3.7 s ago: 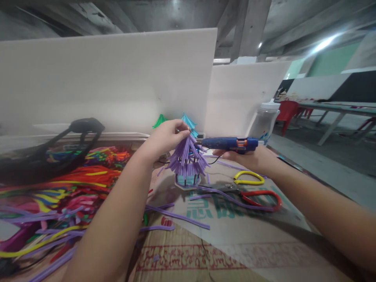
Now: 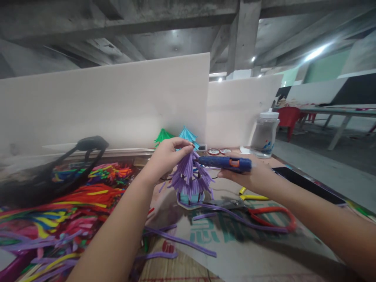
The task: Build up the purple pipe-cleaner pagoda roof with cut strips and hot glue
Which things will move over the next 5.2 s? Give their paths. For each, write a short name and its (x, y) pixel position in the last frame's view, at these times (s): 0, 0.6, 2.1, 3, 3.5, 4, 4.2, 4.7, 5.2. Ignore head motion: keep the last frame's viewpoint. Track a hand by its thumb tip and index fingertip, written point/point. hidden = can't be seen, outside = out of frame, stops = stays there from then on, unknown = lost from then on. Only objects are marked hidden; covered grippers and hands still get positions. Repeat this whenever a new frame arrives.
right hand: (217, 172)/(221, 170) (217, 173)/(218, 168) (219, 173)/(220, 169) (220, 175)/(218, 163) (222, 177)/(214, 163) (222, 181)/(217, 169) (222, 182)/(214, 168) (222, 182)/(213, 166) (222, 180)/(213, 161)

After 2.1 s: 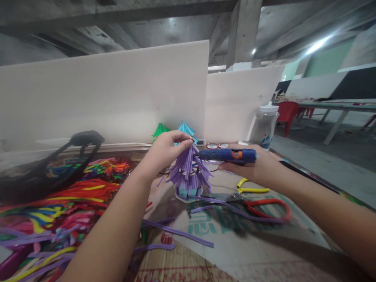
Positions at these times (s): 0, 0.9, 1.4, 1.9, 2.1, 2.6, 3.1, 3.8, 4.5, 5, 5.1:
blue hot glue gun: (231, 156) (231, 156) (231, 157) (229, 161) (229, 162) (229, 161) (228, 161) (229, 161) (230, 162) stops
right hand: (217, 166)/(218, 162) (219, 168)/(216, 157) (220, 170)/(213, 156) (220, 174)/(216, 162) (220, 175)/(213, 161) (220, 175)/(212, 160) (220, 174)/(211, 155) (220, 174)/(217, 162) (222, 174)/(219, 162) stops

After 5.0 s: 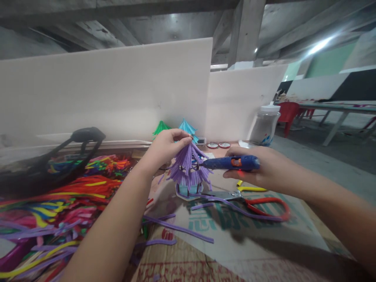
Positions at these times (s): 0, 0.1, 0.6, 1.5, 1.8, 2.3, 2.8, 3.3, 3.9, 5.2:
blue hot glue gun: (231, 163) (232, 163) (229, 162) (231, 163) (231, 163) (231, 164) (242, 134) (232, 154) (226, 175) (213, 147)
right hand: (224, 175)/(219, 161) (224, 175)/(219, 161) (221, 173)/(218, 159) (224, 174)/(223, 163) (224, 174)/(221, 161) (222, 174)/(222, 164) (233, 140)/(241, 155) (223, 169)/(224, 157) (228, 174)/(228, 172) (214, 150)/(214, 148)

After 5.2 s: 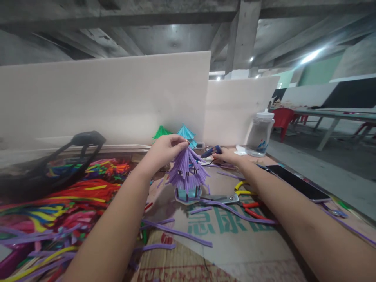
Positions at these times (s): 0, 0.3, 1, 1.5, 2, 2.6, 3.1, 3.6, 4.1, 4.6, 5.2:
purple pipe-cleaner pagoda: (187, 174) (187, 174) (188, 174) (185, 172) (179, 168) (183, 171) stops
blue hot glue gun: (211, 152) (213, 153) (220, 167) stops
short purple pipe-cleaner strip: (200, 210) (200, 210) (200, 210) (200, 210) (200, 210) (197, 215) (195, 153) (193, 160) (192, 163) (190, 164) (189, 165)
left hand: (189, 144)/(189, 147) (189, 144)/(188, 147) (189, 145)/(188, 148) (185, 143)/(184, 146) (179, 141)/(179, 143) (184, 142)/(184, 145) (182, 130)/(181, 134) (195, 144)/(190, 149) (186, 140)/(185, 138) (188, 144)/(185, 149) (189, 145)/(185, 150)
right hand: (212, 155)/(213, 153) (216, 157)/(216, 154) (221, 181)/(221, 182) (225, 191)/(225, 188) (232, 204)/(228, 198) (205, 210)/(207, 213) (197, 158)/(204, 163) (195, 164)/(198, 169) (197, 174)/(200, 179) (195, 176)/(198, 179) (193, 176)/(197, 180)

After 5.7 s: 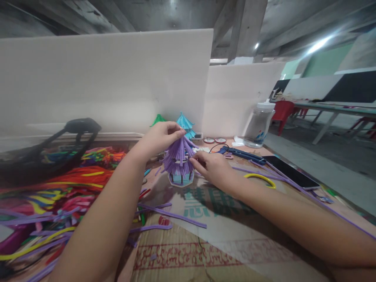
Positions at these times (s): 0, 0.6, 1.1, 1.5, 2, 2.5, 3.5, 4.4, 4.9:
left hand: (186, 132)/(183, 138) (185, 132)/(182, 137) (185, 135)/(184, 137) (185, 136)/(185, 137) (185, 137)/(185, 137) (184, 141)/(186, 137) (189, 147)/(190, 132) (191, 146)/(194, 132) (192, 145)/(193, 134)
right hand: (191, 160)/(193, 163) (186, 162)/(186, 168) (188, 159)/(191, 166) (188, 160)/(190, 168) (188, 158)/(189, 166) (190, 159)/(189, 165) (189, 155)/(193, 163) (191, 154)/(199, 165) (189, 159)/(196, 166)

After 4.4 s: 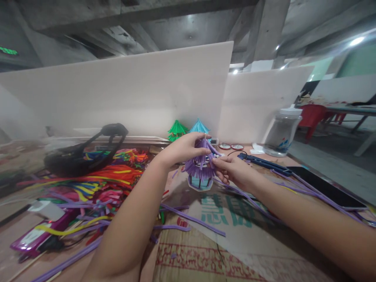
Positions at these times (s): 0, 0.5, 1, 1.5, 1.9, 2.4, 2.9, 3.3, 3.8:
left hand: (211, 151)/(213, 138) (212, 151)/(212, 140) (211, 154)/(213, 141) (211, 153)/(210, 144) (211, 153)/(211, 144) (214, 152)/(211, 144) (213, 153)/(211, 144) (209, 151)/(212, 140) (211, 141)/(211, 140)
right hand: (210, 160)/(217, 171) (209, 164)/(214, 171) (209, 167)/(214, 173) (209, 166)/(218, 172) (211, 161)/(219, 170) (209, 167)/(217, 174) (209, 169)/(217, 174) (214, 169)/(221, 175) (215, 164)/(221, 169)

